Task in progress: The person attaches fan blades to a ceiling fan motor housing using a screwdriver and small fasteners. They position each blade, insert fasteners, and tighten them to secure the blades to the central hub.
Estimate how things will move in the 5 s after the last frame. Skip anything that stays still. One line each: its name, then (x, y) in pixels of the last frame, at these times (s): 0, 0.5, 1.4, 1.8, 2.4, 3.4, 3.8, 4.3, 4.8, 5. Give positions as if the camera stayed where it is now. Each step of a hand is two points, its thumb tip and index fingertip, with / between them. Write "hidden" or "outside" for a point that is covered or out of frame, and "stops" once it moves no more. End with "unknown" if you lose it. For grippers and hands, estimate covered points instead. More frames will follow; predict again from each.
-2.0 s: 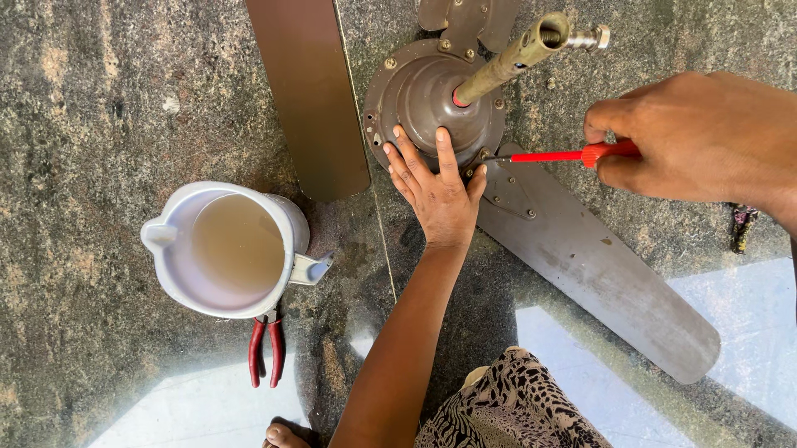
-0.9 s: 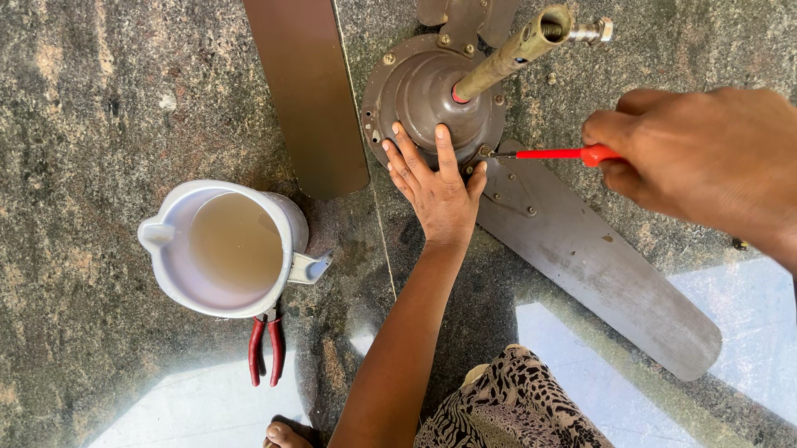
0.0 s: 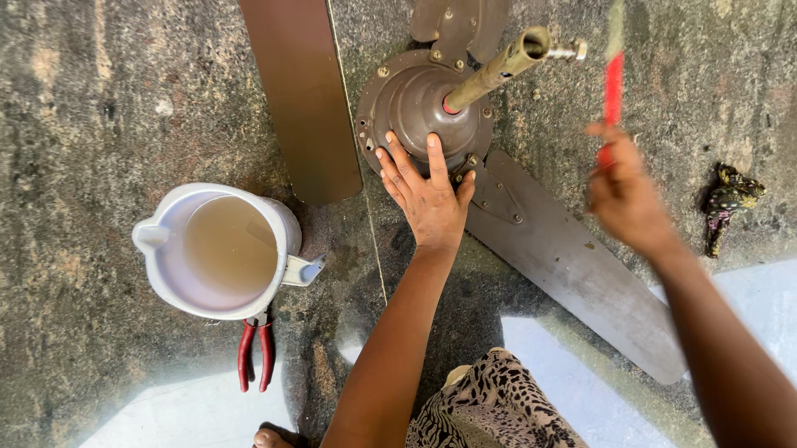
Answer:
red-handled screwdriver: (611, 106) (571, 137) stops
small metal screw: (474, 159) (479, 162) (486, 166) hidden hidden (501, 170) (484, 169) (483, 161) stops
right hand: (604, 167)/(594, 143) (485, 160)/(493, 142) (492, 166)/(490, 159) (523, 172)/(523, 165) (522, 176)/(521, 168) (506, 172)/(507, 168) (490, 172)/(489, 166) (491, 163)/(488, 158) (482, 162)/(480, 157) (483, 160)/(481, 154)

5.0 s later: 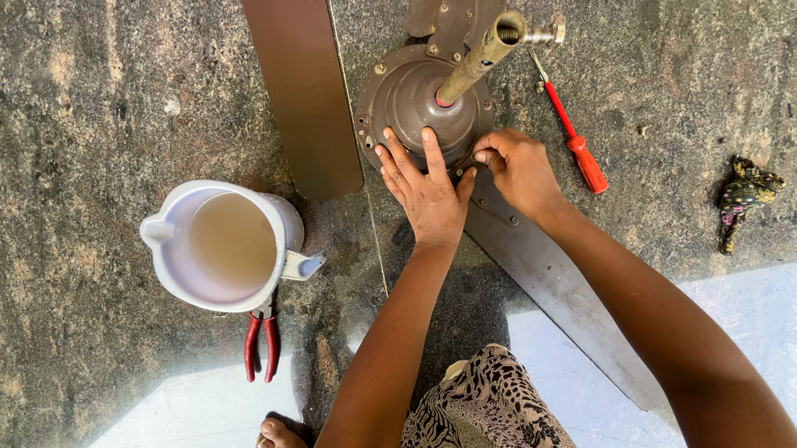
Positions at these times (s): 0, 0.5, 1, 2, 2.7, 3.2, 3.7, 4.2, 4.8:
red-handled screwdriver: (570, 132) (570, 132) (599, 137) (577, 198) (566, 168) (512, 148) (542, 147) (542, 155) (551, 162)
right hand: (482, 154)/(480, 148) (484, 157)/(481, 150) (599, 166)/(609, 134) (610, 228)/(609, 207) (602, 188)/(596, 177) (522, 133)/(560, 128) (564, 138)/(637, 135) (577, 157)/(611, 128) (587, 171)/(629, 152)

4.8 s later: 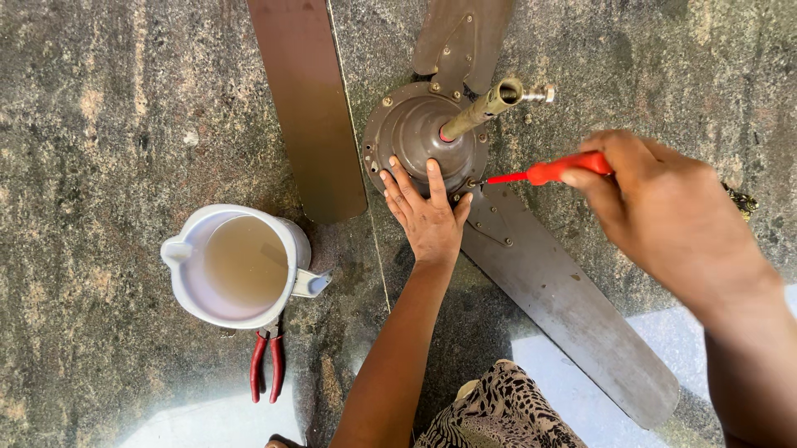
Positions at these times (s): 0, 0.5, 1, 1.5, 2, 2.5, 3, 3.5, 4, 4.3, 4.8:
red-handled screwdriver: (537, 174) (528, 178) (527, 175) (509, 184) (523, 197) (539, 188) (546, 185) (548, 186) (519, 182) (531, 175) (528, 186)
brown ceiling fan with downrod: (425, 142) (423, 143) (422, 143) (429, 144) (427, 143) (426, 140) (429, 140) (437, 136) stops
left hand: (471, 195)/(432, 159) (471, 195)/(430, 160) (470, 194)/(429, 161) (474, 193)/(430, 157) (477, 193)/(430, 163) (478, 190)/(433, 159) (478, 189)/(433, 159) (489, 202)/(440, 152) (494, 211)/(445, 149) (496, 207)/(446, 146) (496, 206)/(447, 142)
right hand: (566, 183)/(599, 166) (551, 191)/(563, 173) (541, 188)/(545, 168) (512, 169)/(560, 174) (554, 215)/(552, 200) (595, 203)/(563, 184) (591, 200)/(566, 189) (586, 203)/(565, 189) (583, 194)/(548, 179) (549, 165)/(568, 166) (539, 200)/(557, 185)

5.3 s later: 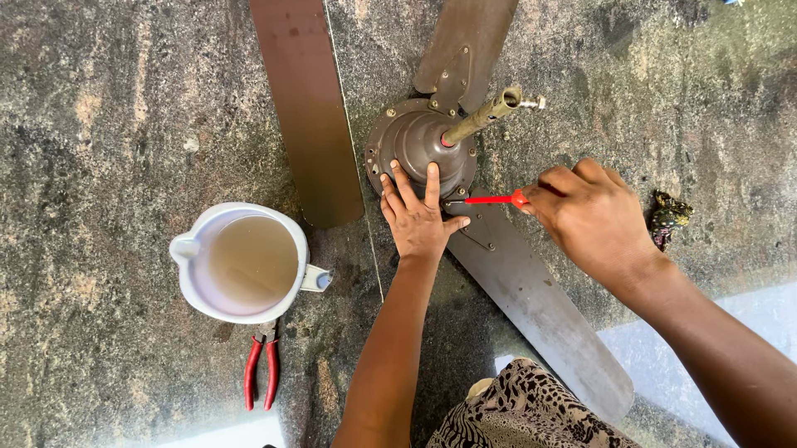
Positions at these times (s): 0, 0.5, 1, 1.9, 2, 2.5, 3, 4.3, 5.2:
red-handled screwdriver: (512, 199) (517, 198) (520, 201) (516, 197) (515, 198) (492, 196) (501, 191) (495, 198) (499, 211)
right hand: (526, 213)/(527, 199) (529, 210)/(538, 197) (532, 210)/(540, 197) (536, 205)/(537, 195) (549, 205)/(536, 193) (502, 209)/(524, 184) (522, 178)/(562, 185) (508, 208)/(541, 197) (524, 214)/(551, 236)

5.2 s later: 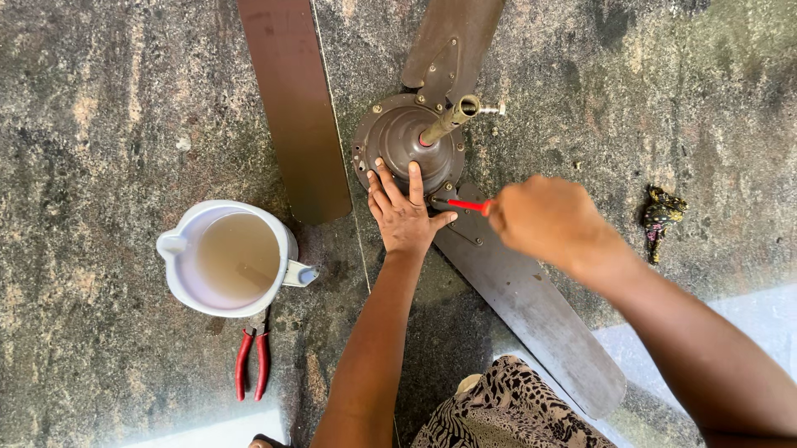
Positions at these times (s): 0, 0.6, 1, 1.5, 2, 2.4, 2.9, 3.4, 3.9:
red-handled screwdriver: (481, 208) (481, 209) (467, 204) (465, 205) (460, 208) (456, 212) (451, 217) (460, 211) (521, 190)
brown ceiling fan with downrod: (408, 147) (405, 147) (405, 144) (420, 160) (402, 155) (416, 168) (406, 154) (403, 156) (399, 151)
left hand: (456, 216)/(412, 162) (454, 215)/(412, 158) (455, 214)/(414, 159) (455, 177)/(465, 90) (438, 178)/(420, 126) (413, 206)/(411, 131) (395, 192)/(337, 130) (395, 195)/(345, 133) (389, 187)/(329, 141)
right hand: (504, 211)/(533, 232) (508, 224)/(501, 210) (495, 216)/(502, 214) (493, 217)/(500, 210) (476, 210)/(498, 212) (462, 216)/(463, 206) (478, 228)/(482, 230) (478, 214)/(493, 219) (527, 210)/(528, 205)

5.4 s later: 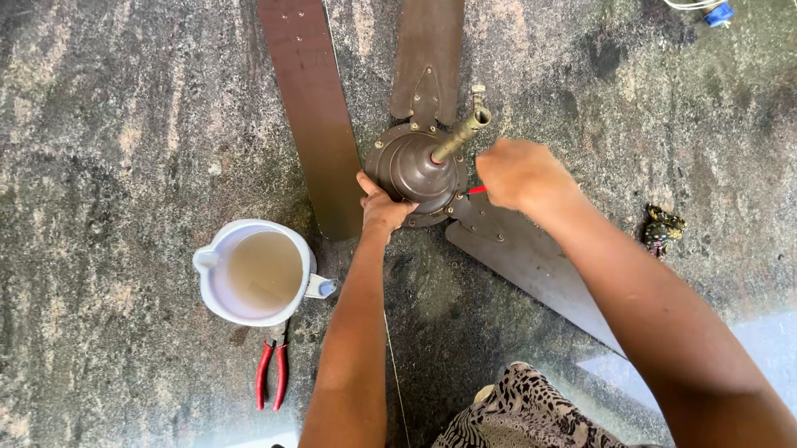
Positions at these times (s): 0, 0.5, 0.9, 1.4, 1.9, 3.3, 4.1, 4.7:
red-handled screwdriver: (478, 189) (533, 200) (508, 201) (481, 190) (513, 170) (516, 211) (552, 185) (552, 185)
left hand: (416, 205)/(354, 171) (416, 204)/(353, 170) (417, 202)/(355, 168) (417, 202)/(355, 169) (415, 203)/(353, 170) (411, 210)/(348, 180) (409, 218)/(344, 188) (445, 286)/(443, 276)
right hand: (504, 184)/(505, 182) (533, 195)/(538, 207) (519, 205)/(533, 209) (508, 189)/(510, 187) (509, 175)/(519, 180) (523, 207)/(536, 225) (577, 198)/(573, 186) (484, 254)/(484, 248)

